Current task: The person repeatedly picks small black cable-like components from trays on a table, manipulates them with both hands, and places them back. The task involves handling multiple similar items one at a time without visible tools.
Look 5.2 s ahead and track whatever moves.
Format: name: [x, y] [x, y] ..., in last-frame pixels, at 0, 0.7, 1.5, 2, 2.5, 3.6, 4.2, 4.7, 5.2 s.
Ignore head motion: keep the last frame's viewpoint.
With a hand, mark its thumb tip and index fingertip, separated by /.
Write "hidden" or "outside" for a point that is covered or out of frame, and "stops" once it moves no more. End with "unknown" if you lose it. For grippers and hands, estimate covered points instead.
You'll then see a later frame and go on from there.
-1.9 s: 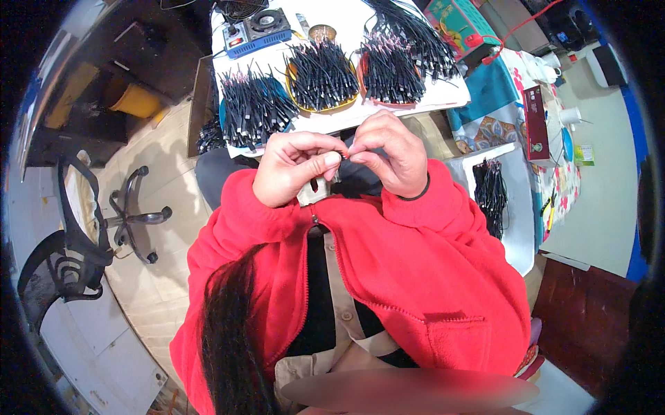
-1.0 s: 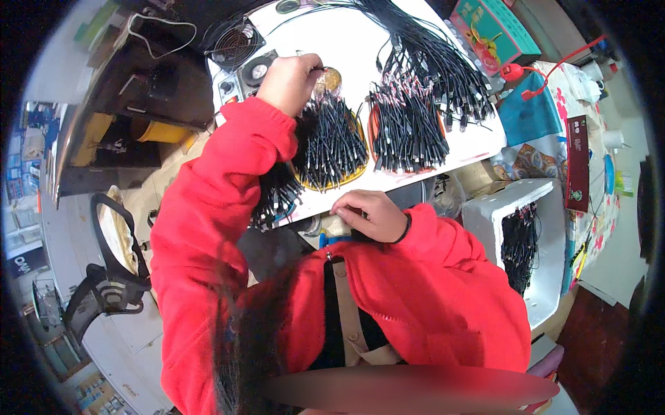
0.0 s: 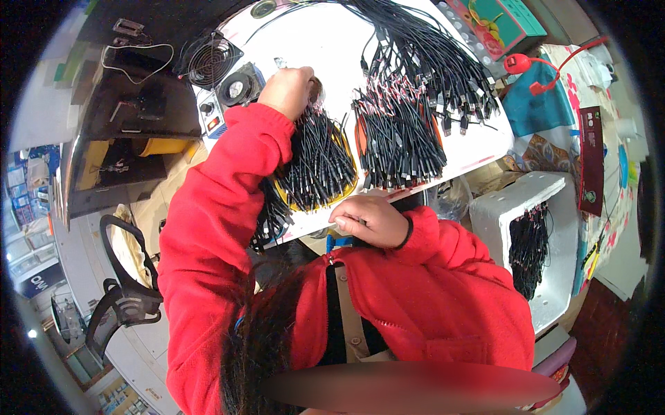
black cable bundle: [313, 83] [222, 94] [234, 85] [226, 192] [570, 324] hidden hidden hidden hidden
black cable bundle: hidden hidden hidden hidden hidden hidden hidden [260, 165] [234, 175]
left hand: [309, 83]/[308, 79] [220, 94]/[219, 90] [229, 89]/[229, 87] [229, 147]/[241, 139] [375, 295]/[393, 250] [243, 172]/[235, 175] [221, 220]/[221, 218] [234, 220]/[235, 213] [228, 202]/[234, 188]
right hand: [340, 223]/[338, 219] [337, 220]/[337, 217] [337, 218]/[336, 214] [330, 236]/[325, 216] [553, 333]/[546, 314] [388, 201]/[398, 194] [277, 173]/[290, 167] [269, 174]/[282, 168] [246, 188]/[257, 181]

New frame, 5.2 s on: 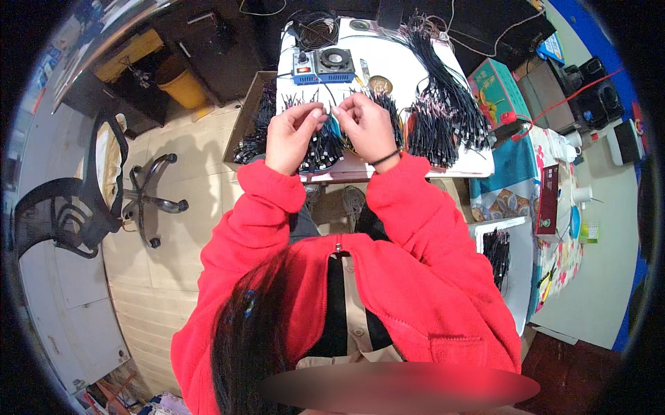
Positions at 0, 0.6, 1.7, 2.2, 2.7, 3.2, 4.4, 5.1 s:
black cable bundle: [331, 99] [364, 147] [338, 148] [334, 160] [356, 174] [364, 174] [386, 181] [381, 166]
left hand: [318, 112]/[323, 108] [356, 145]/[355, 141] [337, 145]/[341, 143] [334, 137]/[341, 135] [360, 147]/[366, 143] [368, 163]/[371, 159] [381, 180]/[387, 173] [381, 164]/[387, 162]
right hand: [335, 111]/[343, 113] [379, 145]/[381, 138] [393, 127]/[398, 126] [380, 123]/[386, 126] [363, 170]/[373, 168] [383, 165]/[385, 162] [394, 169]/[388, 167] [442, 125]/[445, 123]

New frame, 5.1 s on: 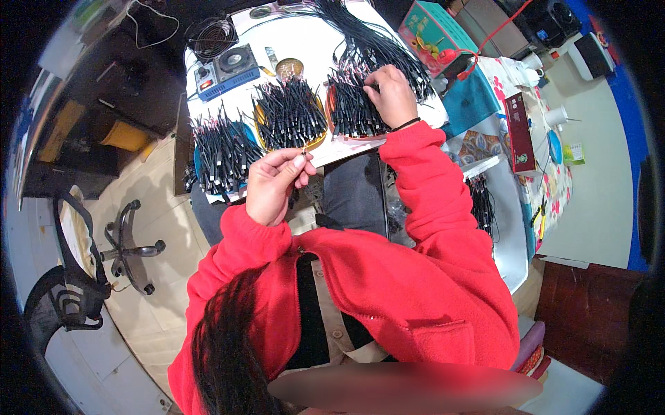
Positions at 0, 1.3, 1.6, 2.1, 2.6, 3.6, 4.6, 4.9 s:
black cable bundle: [303, 161] [302, 193] [305, 201] [322, 211] [302, 186] [256, 193] [291, 231] [306, 238]
left hand: [301, 159]/[309, 154] [299, 192]/[304, 180] [305, 198]/[311, 188] [317, 210]/[326, 206] [305, 174]/[313, 176] [244, 161]/[257, 153] [291, 232]/[299, 219] [298, 239]/[311, 235]
right hand: [370, 87]/[372, 84] [314, 186]/[314, 179] [319, 197]/[317, 190] [329, 196]/[324, 200] [389, 47]/[392, 44] [302, 232]/[306, 224] [306, 226]/[306, 220] [319, 224]/[312, 222]

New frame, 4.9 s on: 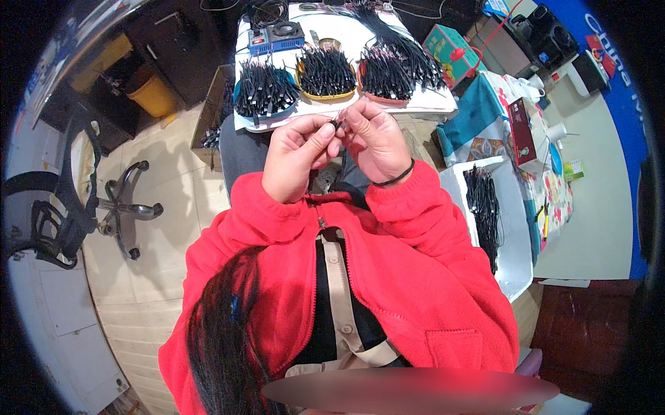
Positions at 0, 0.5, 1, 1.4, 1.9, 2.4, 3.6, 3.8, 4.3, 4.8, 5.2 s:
black cable bundle: [337, 130] [340, 141] [340, 146] [334, 157] [338, 156] [346, 158] [352, 157] [350, 157] [350, 155] [345, 155] [347, 168]
left hand: [330, 128]/[341, 129] [336, 140]/[347, 140] [337, 142]/[345, 144] [337, 145]/[342, 145] [336, 156]/[340, 164] [344, 163]/[344, 161] [343, 164]/[346, 158] [343, 162]/[346, 156] [344, 162]/[345, 154] [341, 161]/[344, 158] [342, 168]/[349, 168]
right hand: [353, 113]/[346, 115] [351, 125]/[339, 124] [344, 127]/[342, 115] [339, 133]/[351, 135] [368, 149]/[365, 129] [359, 158]/[364, 152] [360, 155]/[360, 157] [365, 156]/[361, 155] [356, 153]/[357, 149] [357, 156]/[360, 147] [357, 169]/[356, 157]

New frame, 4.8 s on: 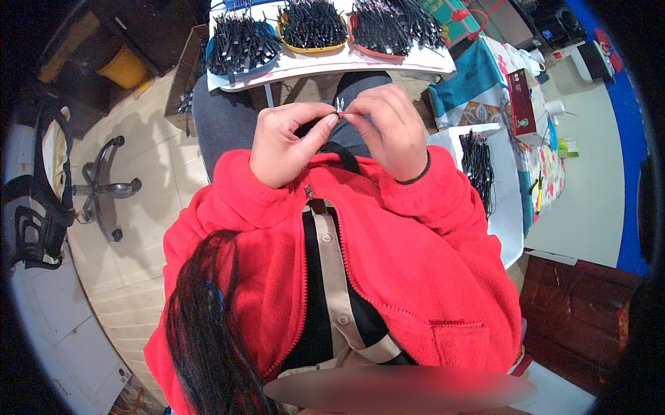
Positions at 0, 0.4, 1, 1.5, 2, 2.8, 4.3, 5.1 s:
black cable bundle: [337, 114] [340, 129] [330, 117] [338, 126] [333, 124] [329, 106] [313, 1] outside
left hand: [332, 122]/[335, 117] [334, 130]/[342, 129] [314, 117]/[327, 111] [330, 129]/[335, 125] [321, 123]/[333, 119] [323, 108]/[331, 103] [314, 2]/[310, 2] outside
right hand: [351, 116]/[356, 106] [351, 132]/[351, 117] [353, 123]/[348, 103] [352, 124]/[351, 122] [353, 122]/[356, 104] [355, 102]/[352, 91] [341, 105]/[347, 103] [342, 102]/[343, 103]

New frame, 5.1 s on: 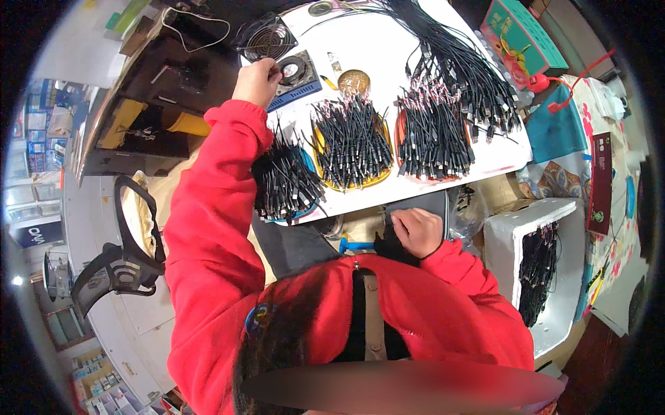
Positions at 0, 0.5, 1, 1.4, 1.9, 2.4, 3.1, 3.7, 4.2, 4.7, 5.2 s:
black cable bundle: [279, 73] [282, 71] [282, 68] [324, 186] [601, 348] [551, 257] hidden hidden hidden hidden hidden
short black cable: hidden hidden hidden hidden hidden [369, 234] hidden hidden [373, 208] [346, 223] [454, 133]
left hand: [279, 74]/[277, 70] [280, 71]/[278, 68] [280, 69]/[278, 66] [323, 191]/[326, 177] [389, 268]/[399, 255] [326, 251]/[329, 245] [267, 238]/[250, 219] [275, 229]/[263, 215] [263, 213]/[263, 206] [286, 155]/[283, 151] [246, 167]/[253, 164]
right hand: [396, 218]/[398, 217] [396, 217]/[399, 216] [399, 218]/[401, 218] [370, 242]/[367, 212] [583, 341]/[579, 329] [554, 256]/[561, 256] [361, 205]/[363, 206] [353, 205]/[356, 206] [378, 212]/[368, 211] [386, 220]/[370, 215] [456, 143]/[461, 125]

